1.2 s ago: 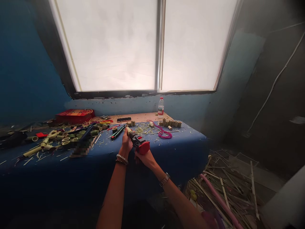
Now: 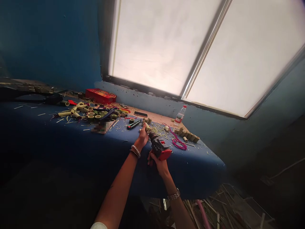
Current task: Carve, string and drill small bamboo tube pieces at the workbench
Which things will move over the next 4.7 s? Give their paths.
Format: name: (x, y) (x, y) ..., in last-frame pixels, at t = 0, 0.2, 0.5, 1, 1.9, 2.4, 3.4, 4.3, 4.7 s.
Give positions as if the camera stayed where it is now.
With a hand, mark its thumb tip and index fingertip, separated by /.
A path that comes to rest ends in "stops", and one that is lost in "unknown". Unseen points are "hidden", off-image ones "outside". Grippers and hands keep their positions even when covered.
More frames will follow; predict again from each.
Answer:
red and black cordless drill: (159, 147) (159, 146) (160, 144) (159, 146) (162, 145) (161, 144) (163, 153) (161, 148) (161, 147)
right hand: (149, 151)/(150, 152) (150, 151)/(150, 152) (152, 149)/(152, 148) (151, 147)/(153, 146) (153, 148)/(154, 147) (151, 147)/(153, 148) (153, 157)/(159, 147) (152, 150)/(153, 151) (152, 150)/(153, 149)

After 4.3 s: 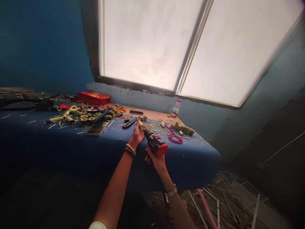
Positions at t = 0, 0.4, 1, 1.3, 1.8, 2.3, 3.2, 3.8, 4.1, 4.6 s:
red and black cordless drill: (156, 144) (156, 144) (154, 142) stops
right hand: (146, 147)/(149, 148) (146, 147)/(149, 146) (144, 145)/(147, 141) (144, 144)/(146, 145) (145, 142)/(148, 141) (145, 141)/(148, 141) (144, 145)/(147, 143) stops

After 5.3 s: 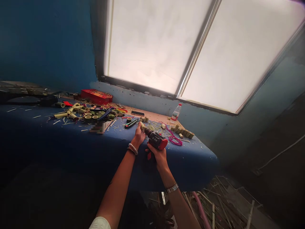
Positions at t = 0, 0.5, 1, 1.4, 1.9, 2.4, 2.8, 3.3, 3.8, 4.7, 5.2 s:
red and black cordless drill: (157, 141) (156, 141) (158, 138) (156, 141) (156, 142) (157, 141) (157, 142) (158, 144) (160, 145) (171, 142) (165, 120)
right hand: (147, 144)/(150, 142) (147, 146)/(149, 144) (147, 146)/(149, 143) (146, 146)/(148, 146) (146, 145)/(148, 147) (147, 145)/(149, 147) (147, 146)/(150, 148) (148, 148)/(151, 148) (149, 150)/(152, 150) (161, 144)/(159, 143) (160, 123)/(160, 122)

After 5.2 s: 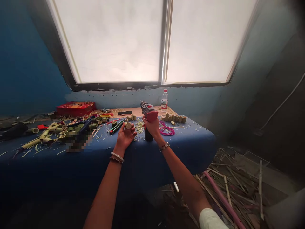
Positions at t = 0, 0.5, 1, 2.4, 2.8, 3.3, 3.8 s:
short bamboo tube piece: (128, 127) (130, 122) (134, 125) (125, 125) (129, 120) (104, 115) (105, 120)
left hand: (125, 123)/(130, 124) (136, 124)/(132, 120) (139, 127)/(135, 121) (119, 123)/(125, 123) (131, 123)/(132, 121) (113, 114)/(108, 112) (110, 122)/(105, 122)

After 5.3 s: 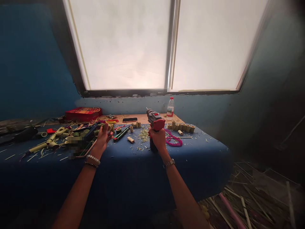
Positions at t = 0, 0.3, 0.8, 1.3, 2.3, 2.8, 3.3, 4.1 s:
red and black cordless drill: (155, 122) (156, 121) (156, 122) (156, 122) (146, 154) (141, 152) (141, 152) (145, 151)
short bamboo tube piece: (104, 129) (113, 137) (125, 134) (121, 131) (129, 136) stops
left hand: (109, 121)/(108, 127) (112, 130)/(113, 133) (130, 136)/(123, 127) (122, 131)/(121, 128) (127, 133)/(131, 134) stops
right hand: (149, 128)/(149, 131) (149, 129)/(149, 131) (149, 129)/(149, 132) (149, 128)/(149, 131) (137, 163)/(141, 166) (134, 160)/(138, 166) (134, 160)/(137, 164) (135, 157)/(137, 158)

